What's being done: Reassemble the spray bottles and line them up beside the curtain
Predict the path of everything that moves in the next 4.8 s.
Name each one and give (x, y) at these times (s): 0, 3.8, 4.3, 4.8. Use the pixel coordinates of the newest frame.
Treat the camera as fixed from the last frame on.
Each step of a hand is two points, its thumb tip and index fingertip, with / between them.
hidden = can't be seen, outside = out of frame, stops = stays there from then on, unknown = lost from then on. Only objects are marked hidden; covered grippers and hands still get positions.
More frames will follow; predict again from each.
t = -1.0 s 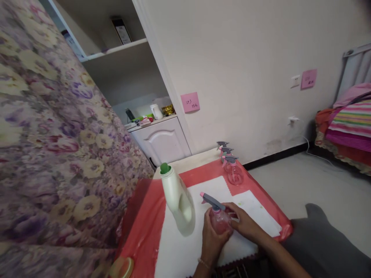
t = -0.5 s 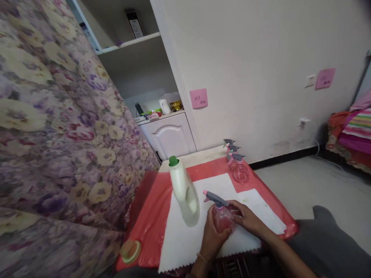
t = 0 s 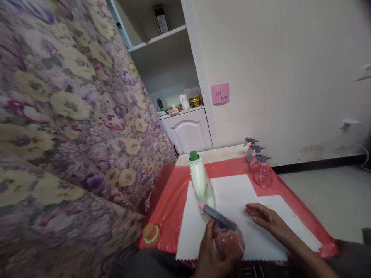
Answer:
pink spray bottle with grey trigger: (228, 241) (177, 169) stops

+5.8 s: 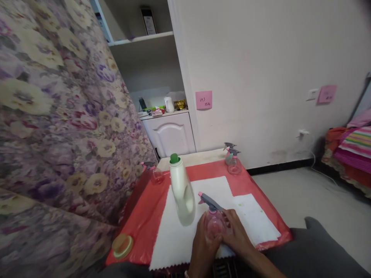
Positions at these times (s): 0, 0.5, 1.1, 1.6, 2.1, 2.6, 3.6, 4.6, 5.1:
left hand: (218, 235)/(206, 213) (222, 223)/(216, 208) (210, 207)/(214, 203) (214, 202)/(215, 200) (213, 200)/(215, 204) stops
right hand: (219, 232)/(218, 211) (218, 226)/(222, 214) (216, 232)/(216, 208) (211, 216)/(213, 204) (211, 208)/(212, 206) (212, 211)/(212, 207) (211, 209)/(213, 203) stops

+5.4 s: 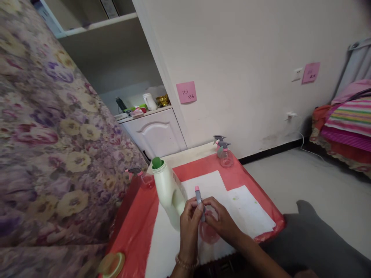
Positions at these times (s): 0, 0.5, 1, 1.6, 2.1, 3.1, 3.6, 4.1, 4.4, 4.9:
clear pink bottle: (210, 228) (210, 229) (209, 228) (209, 227) (209, 231) (210, 231) (209, 216) (188, 179) (176, 158) (170, 155)
grey and pink spray head: (199, 201) (200, 203) (180, 201) (145, 217) (149, 231) (160, 232) stops
left hand: (201, 204)/(203, 206) (204, 214)/(203, 201) (187, 209)/(184, 199) (152, 230)/(148, 214) (146, 242)/(150, 229) (147, 246)/(157, 230) stops
right hand: (203, 215)/(200, 208) (204, 212)/(200, 205) (207, 223)/(207, 204) (210, 239)/(207, 208) (210, 241)/(207, 211) (208, 244)/(214, 214) (205, 229)/(212, 202) unknown

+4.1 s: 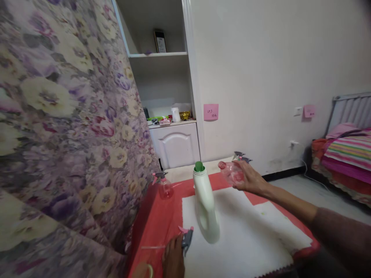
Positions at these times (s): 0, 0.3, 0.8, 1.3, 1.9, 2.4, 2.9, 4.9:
clear pink bottle: (231, 180) (221, 159) (214, 157) (212, 155) (212, 155) (212, 154) (211, 154) (202, 152)

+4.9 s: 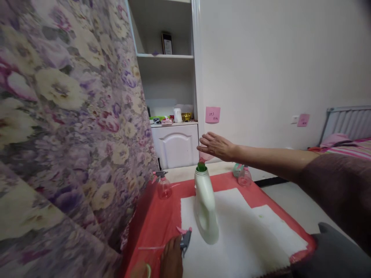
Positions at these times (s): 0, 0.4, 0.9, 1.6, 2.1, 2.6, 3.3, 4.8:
clear pink bottle: (206, 152) (206, 153) (214, 157) (247, 228) (250, 231) (248, 230) (249, 229) (261, 228)
grey and pink spray head: (185, 240) (185, 240) (186, 239) (188, 231) (215, 213) (244, 192) (247, 198) (245, 205)
left hand: (177, 253)/(183, 238) (177, 252)/(182, 238) (179, 250)/(185, 236) (182, 244)/(184, 231) (226, 218)/(213, 212) (256, 197)/(243, 189) (255, 204)/(248, 199) (251, 216)/(242, 207)
right hand: (210, 149)/(201, 149) (211, 150)/(201, 150) (225, 161)/(212, 150) (250, 243)/(245, 214) (254, 244)/(248, 216) (254, 247)/(247, 215) (254, 246)/(247, 214) (252, 216)/(245, 209)

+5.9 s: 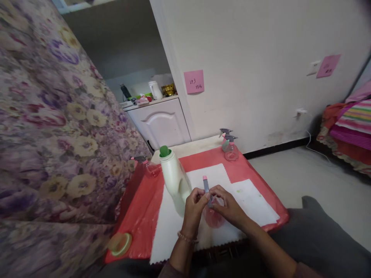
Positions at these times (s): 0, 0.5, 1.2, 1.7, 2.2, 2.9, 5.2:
clear pink bottle: (214, 214) (214, 214) (214, 214) (215, 214) (214, 214) (215, 214) (145, 199)
grey and pink spray head: (207, 190) (207, 190) (208, 191) (208, 190) (207, 190) (208, 191) (132, 184)
left hand: (210, 193)/(208, 197) (210, 194)/(208, 198) (210, 193)/(209, 197) (211, 193)/(209, 197) (211, 193)/(209, 197) (210, 194)/(209, 197) (138, 185)/(137, 188)
right hand: (208, 202)/(208, 200) (208, 200)/(211, 197) (208, 201)/(209, 197) (207, 203)/(209, 196) (208, 201)/(207, 195) (208, 208)/(208, 192) (219, 216)/(216, 210)

